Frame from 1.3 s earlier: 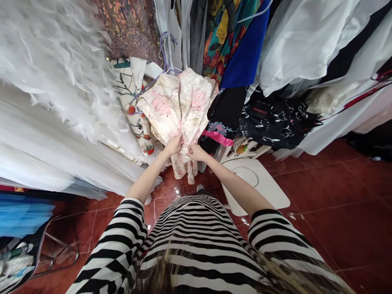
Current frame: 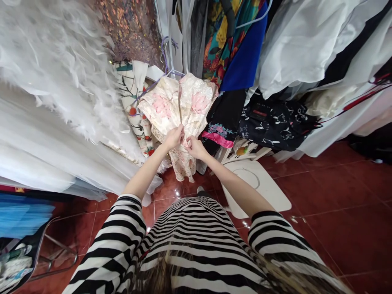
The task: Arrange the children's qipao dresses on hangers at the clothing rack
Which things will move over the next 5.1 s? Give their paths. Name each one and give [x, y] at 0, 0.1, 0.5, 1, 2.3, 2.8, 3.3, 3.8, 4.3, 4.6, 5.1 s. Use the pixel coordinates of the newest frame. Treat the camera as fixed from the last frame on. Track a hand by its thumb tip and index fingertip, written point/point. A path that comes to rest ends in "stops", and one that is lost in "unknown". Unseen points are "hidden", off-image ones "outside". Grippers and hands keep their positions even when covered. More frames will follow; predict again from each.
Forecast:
cream qipao with pink flowers: [179, 114] [179, 115] [179, 115] [179, 111] [184, 117] [186, 116] [186, 116] [182, 110] [183, 109] [184, 107] [186, 104]
left hand: [181, 135]/[184, 133] [179, 132]/[181, 130] [176, 124]/[178, 123] [177, 125]/[179, 123] [176, 98]/[179, 97] [169, 81]/[172, 81] [177, 84]/[178, 86] [158, 86]/[157, 85] [156, 90]/[155, 92] [153, 94]/[153, 102] [150, 95]/[146, 102]
right hand: [185, 149]/[183, 143] [184, 149]/[183, 143] [181, 139]/[181, 134] [179, 134]/[181, 134] [183, 110]/[186, 107] [184, 109]/[187, 108] [179, 96]/[180, 92] [190, 76]/[189, 78] [193, 77]/[194, 81] [195, 80]/[200, 83] [206, 73]/[207, 84]

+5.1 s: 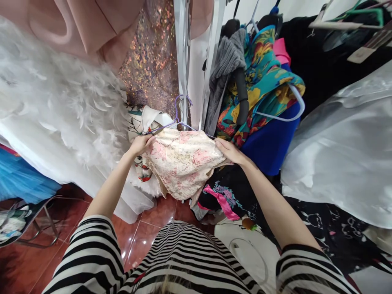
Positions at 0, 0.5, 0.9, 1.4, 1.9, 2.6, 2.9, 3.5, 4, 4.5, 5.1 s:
cream qipao with pink flowers: [183, 161] [180, 158] [177, 158] [178, 159] [178, 161] [177, 160] [178, 159] [180, 160] [178, 160] [179, 159] [175, 156]
white printed qipao with red trim: [137, 128] [137, 128] [137, 128] [137, 128] [137, 128] [137, 128] [137, 128] [137, 128] [137, 128] [137, 128] [139, 118]
left hand: [154, 138]/[147, 144] [150, 141]/[146, 143] [148, 138]/[143, 143] [143, 142]/[142, 142] [137, 142]/[140, 147] [139, 140]/[139, 142] [141, 140]/[139, 143] [142, 140]/[140, 146] [152, 139]/[155, 136] [157, 135]/[161, 134] [141, 130]/[139, 120]
right hand: [211, 141]/[215, 148] [211, 140]/[214, 150] [207, 149]/[210, 153] [215, 155]/[218, 157] [225, 154]/[225, 159] [218, 148]/[217, 153] [217, 149]/[216, 157] [222, 144]/[221, 153] [196, 136]/[198, 137] [197, 132]/[198, 137] [193, 132]/[193, 134]

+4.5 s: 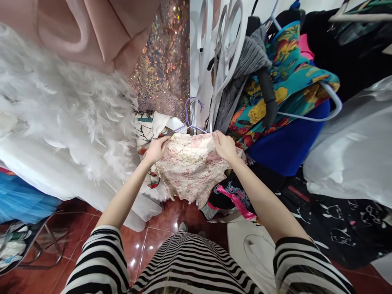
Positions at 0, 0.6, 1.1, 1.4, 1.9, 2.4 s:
cream qipao with pink flowers: [193, 164] [188, 161] [187, 164] [187, 165] [188, 173] [188, 173]
white printed qipao with red trim: [145, 131] [146, 125] [153, 133] [154, 133] [157, 135] [158, 137]
left hand: [168, 142]/[172, 140] [152, 138]/[149, 128] [146, 125]/[146, 114] [146, 125]/[149, 120] [155, 141]/[156, 142] [154, 153]/[155, 146]
right hand: [210, 135]/[210, 139] [205, 135]/[206, 137] [207, 138]/[207, 139] [207, 140]/[207, 137] [159, 131]/[161, 132] [152, 120]/[154, 117]

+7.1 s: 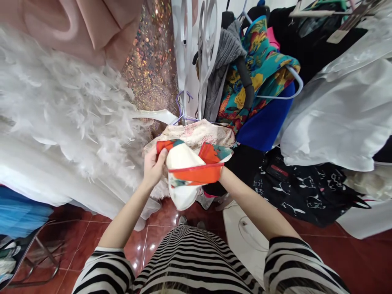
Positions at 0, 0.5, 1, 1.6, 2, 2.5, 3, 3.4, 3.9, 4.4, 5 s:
cream qipao with pink flowers: [197, 134] [197, 134] [197, 134] [197, 134] [181, 140] [181, 145] [177, 143] [165, 152] [145, 216] [200, 247] [214, 201]
white printed qipao with red trim: [189, 170] [178, 163] [176, 171] [184, 171] [195, 166] [204, 167] [201, 166] [203, 165] [189, 178] [204, 181] [216, 157]
purple wire hanger: [183, 116] [183, 116] [183, 116] [183, 116] [183, 116] [182, 113] [180, 103] [146, 123] [137, 157] [177, 157] [197, 146]
left hand: [169, 149]/[173, 150] [149, 134]/[155, 135] [137, 138]/[142, 138] [177, 147]/[177, 148] [167, 131]/[168, 134] [165, 124]/[167, 126] [170, 114]/[166, 122] [148, 138]/[144, 143] [144, 171]/[138, 184] [191, 159]/[186, 167] [212, 155]/[207, 155]

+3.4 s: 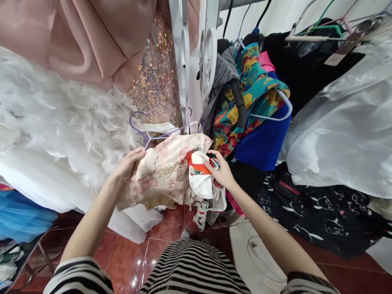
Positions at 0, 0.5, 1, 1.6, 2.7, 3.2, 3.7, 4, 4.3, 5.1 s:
cream qipao with pink flowers: [163, 170] [130, 247] [188, 282] [208, 227] [196, 175] [192, 159] [192, 153] [190, 151] [194, 154] [192, 177]
white printed qipao with red trim: [204, 180] [188, 195] [202, 200] [215, 175] [202, 133] [208, 120] [207, 124] [210, 123] [204, 111] [197, 128]
purple wire hanger: [148, 139] [134, 177] [175, 175] [196, 163] [192, 137] [194, 124] [196, 121] [198, 118] [193, 110] [185, 129]
left hand: [150, 152]/[146, 157] [142, 188]/[136, 200] [189, 175]/[185, 183] [212, 172]/[208, 171] [181, 138]/[178, 136] [181, 127]/[179, 132] [183, 124]/[185, 126] [183, 120]/[188, 122] [180, 114]/[184, 117] [176, 132]/[178, 137]
right hand: [202, 162]/[203, 155] [175, 173]/[168, 169] [170, 183]/[185, 179] [192, 176]/[198, 168] [186, 144]/[195, 140] [191, 125]/[203, 128] [196, 124]/[199, 127] [199, 120]/[200, 126] [196, 113]/[195, 118] [188, 130]/[186, 129]

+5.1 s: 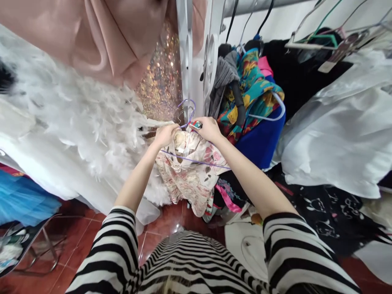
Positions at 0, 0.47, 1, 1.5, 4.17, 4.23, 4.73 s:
cream qipao with pink flowers: [190, 170] [192, 175] [195, 173] [193, 170] [185, 163] [185, 163] hidden
white printed qipao with red trim: [197, 126] [205, 132] [225, 136] [236, 181] [212, 184] stops
purple wire hanger: [186, 127] [191, 131] stops
left hand: [178, 129]/[179, 134] [176, 138]/[177, 138] [167, 142]/[168, 139] [166, 140]/[167, 140] [150, 148]/[150, 147] [150, 147]/[149, 146] unknown
right hand: [189, 127]/[188, 127] [204, 135]/[198, 131] [226, 139]/[221, 134] [237, 165]/[240, 166] [216, 156]/[219, 157] [217, 157]/[220, 158] [217, 161]/[217, 161]

